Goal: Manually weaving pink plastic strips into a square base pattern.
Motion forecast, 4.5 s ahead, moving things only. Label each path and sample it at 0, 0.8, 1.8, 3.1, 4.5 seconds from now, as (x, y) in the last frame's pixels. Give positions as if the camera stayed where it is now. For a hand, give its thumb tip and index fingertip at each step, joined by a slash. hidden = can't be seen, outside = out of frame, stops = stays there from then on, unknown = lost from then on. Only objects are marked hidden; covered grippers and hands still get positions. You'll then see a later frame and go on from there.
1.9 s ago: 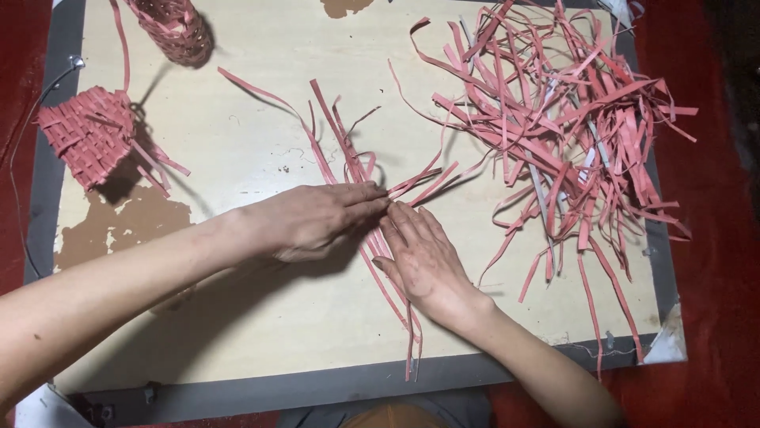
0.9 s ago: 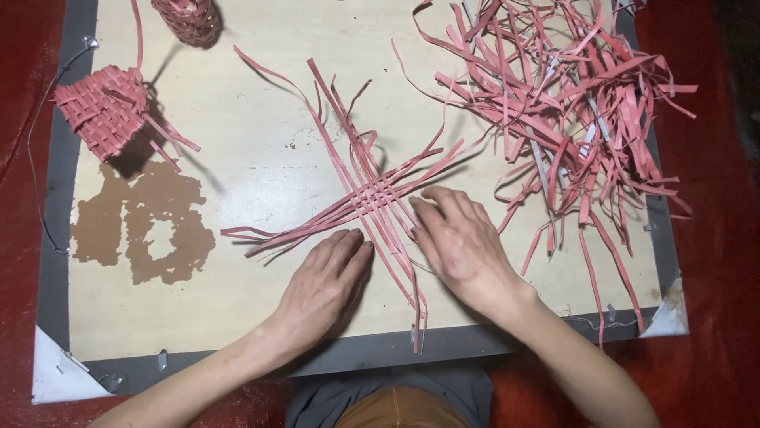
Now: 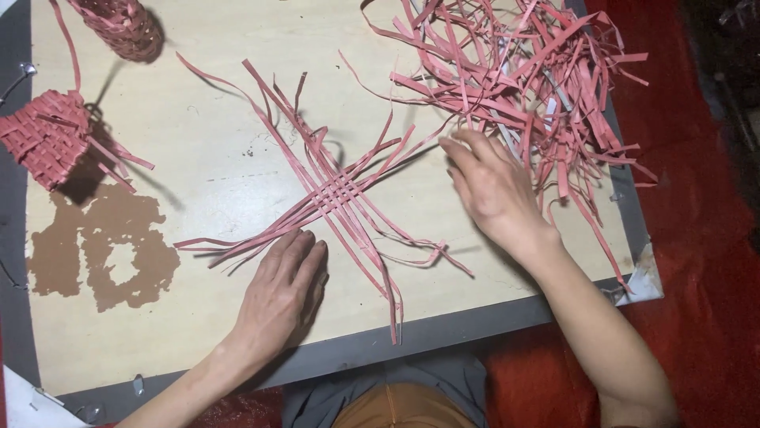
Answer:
woven pink strip base: (335, 194) (336, 189) (319, 194) (311, 202) (313, 200)
left hand: (324, 274)/(321, 243) (275, 248)/(292, 234) (303, 260)/(305, 243) (273, 223)/(288, 201) (288, 220)/(292, 197)
right hand: (454, 170)/(444, 140) (397, 209)/(398, 207) (363, 253)/(353, 221) (330, 211)/(326, 183) (342, 210)/(332, 190)

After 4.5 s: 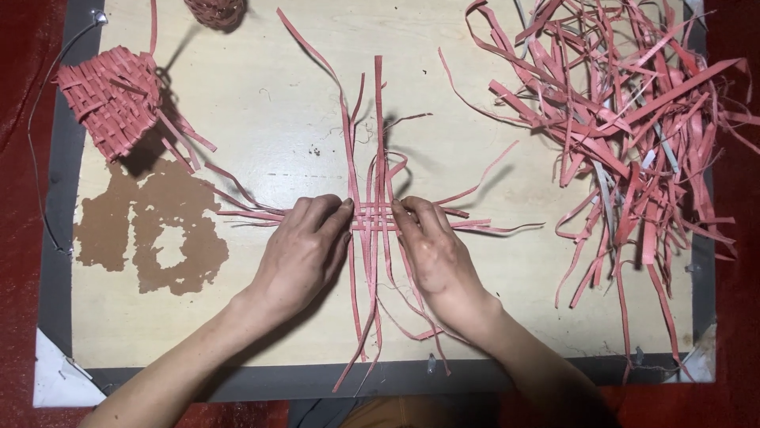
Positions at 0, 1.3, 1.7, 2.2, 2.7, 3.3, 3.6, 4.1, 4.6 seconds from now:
left hand: (344, 234)/(351, 209) (348, 243)/(348, 206) (348, 252)/(344, 201) (348, 252)/(352, 204) (348, 247)/(354, 205) (337, 246)/(347, 200) stops

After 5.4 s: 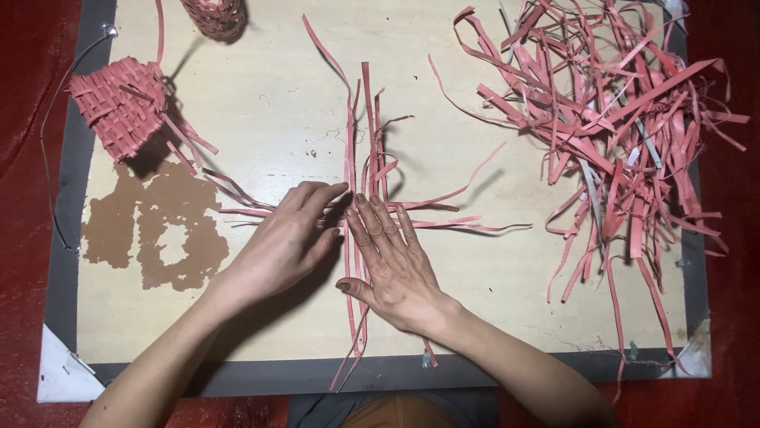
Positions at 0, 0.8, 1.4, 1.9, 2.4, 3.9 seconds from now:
left hand: (333, 237)/(345, 191) (382, 151)/(381, 149) (398, 153)/(393, 144) (360, 160)/(362, 148) (368, 150)/(357, 154) (370, 134)/(370, 141)
right hand: (332, 287)/(345, 212) (340, 286)/(353, 226) (342, 283)/(357, 228) (337, 289)/(352, 218) (337, 288)/(351, 216) unknown

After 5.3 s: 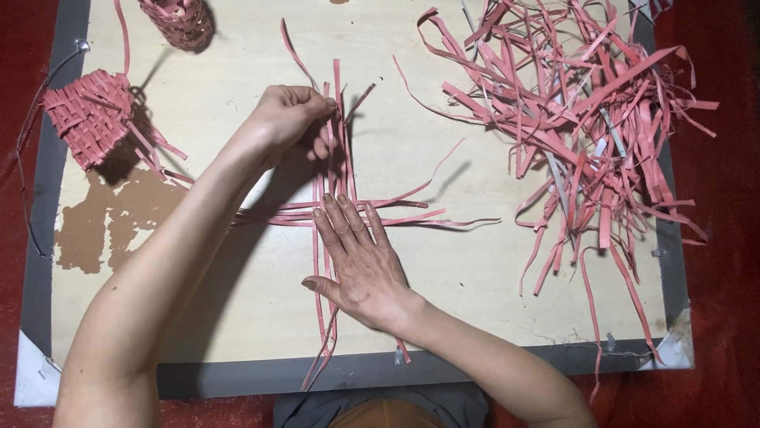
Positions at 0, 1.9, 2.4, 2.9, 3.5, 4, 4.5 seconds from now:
left hand: (335, 107)/(335, 122) (558, 63)/(544, 50) (624, 82)/(618, 65) (583, 66)/(584, 62) (613, 104)/(605, 118) (597, 56)/(589, 65) (601, 49)/(631, 46)
right hand: (301, 282)/(313, 211) (319, 278)/(337, 253) (378, 262)/(345, 265) (344, 261)/(342, 264) (324, 275)/(333, 231) unknown

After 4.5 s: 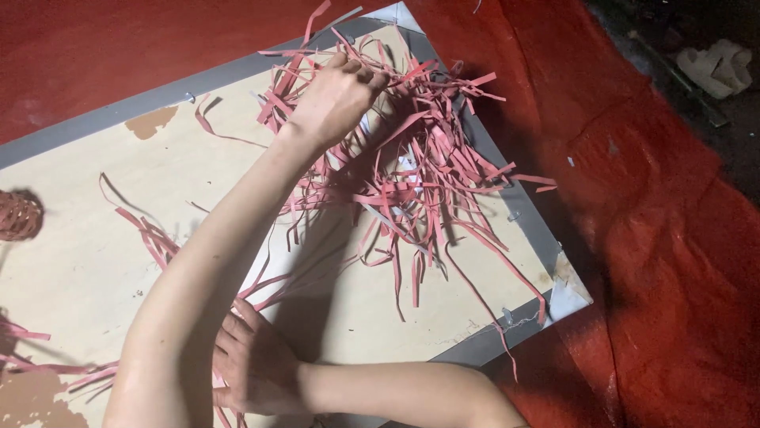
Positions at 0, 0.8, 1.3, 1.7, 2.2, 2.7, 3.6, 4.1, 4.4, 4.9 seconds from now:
long pink plastic strip: (382, 78) (185, 207) (91, 291) (46, 332) (110, 285) (130, 273) (125, 280) (118, 287) stops
left hand: (354, 89)/(377, 76) (165, 208)/(177, 214) outside (46, 343)/(51, 329) (108, 291)/(111, 282) (132, 278)/(138, 266) (126, 294)/(129, 282) (116, 298)/(121, 288) stops
right hand: (206, 392)/(208, 351) (187, 412)/(182, 337) (196, 406)/(181, 338) (184, 415)/(165, 348) (186, 418)/(168, 349) (188, 415)/(173, 346) (188, 415)/(173, 345) (186, 414)/(169, 347) (185, 415)/(161, 359) (187, 415)/(169, 355)

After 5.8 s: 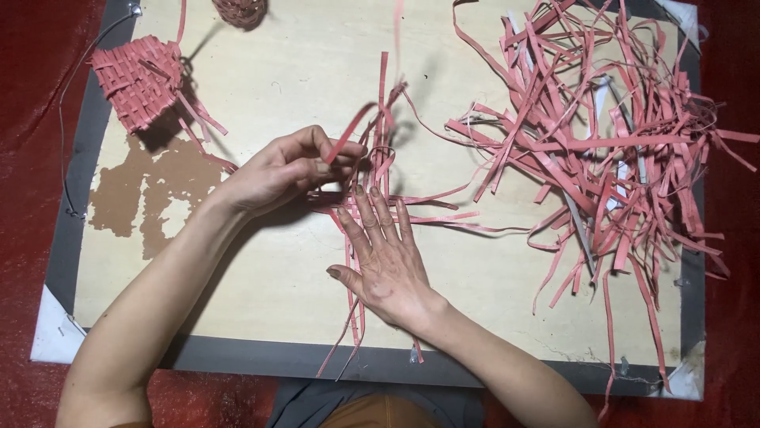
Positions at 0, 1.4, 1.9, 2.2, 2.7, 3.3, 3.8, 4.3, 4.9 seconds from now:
long pink plastic strip: (329, 159) (343, 148) (351, 146) (359, 137) (363, 136) (354, 155) (360, 153) (364, 157) (369, 181)
left hand: (332, 171)/(335, 165) (342, 158)/(347, 150) (337, 153)/(353, 147) (341, 158)/(359, 138) (351, 140)/(365, 130) (337, 164)/(343, 162) (342, 162)/(351, 161) (347, 168)/(360, 163) (362, 175)/(357, 176)

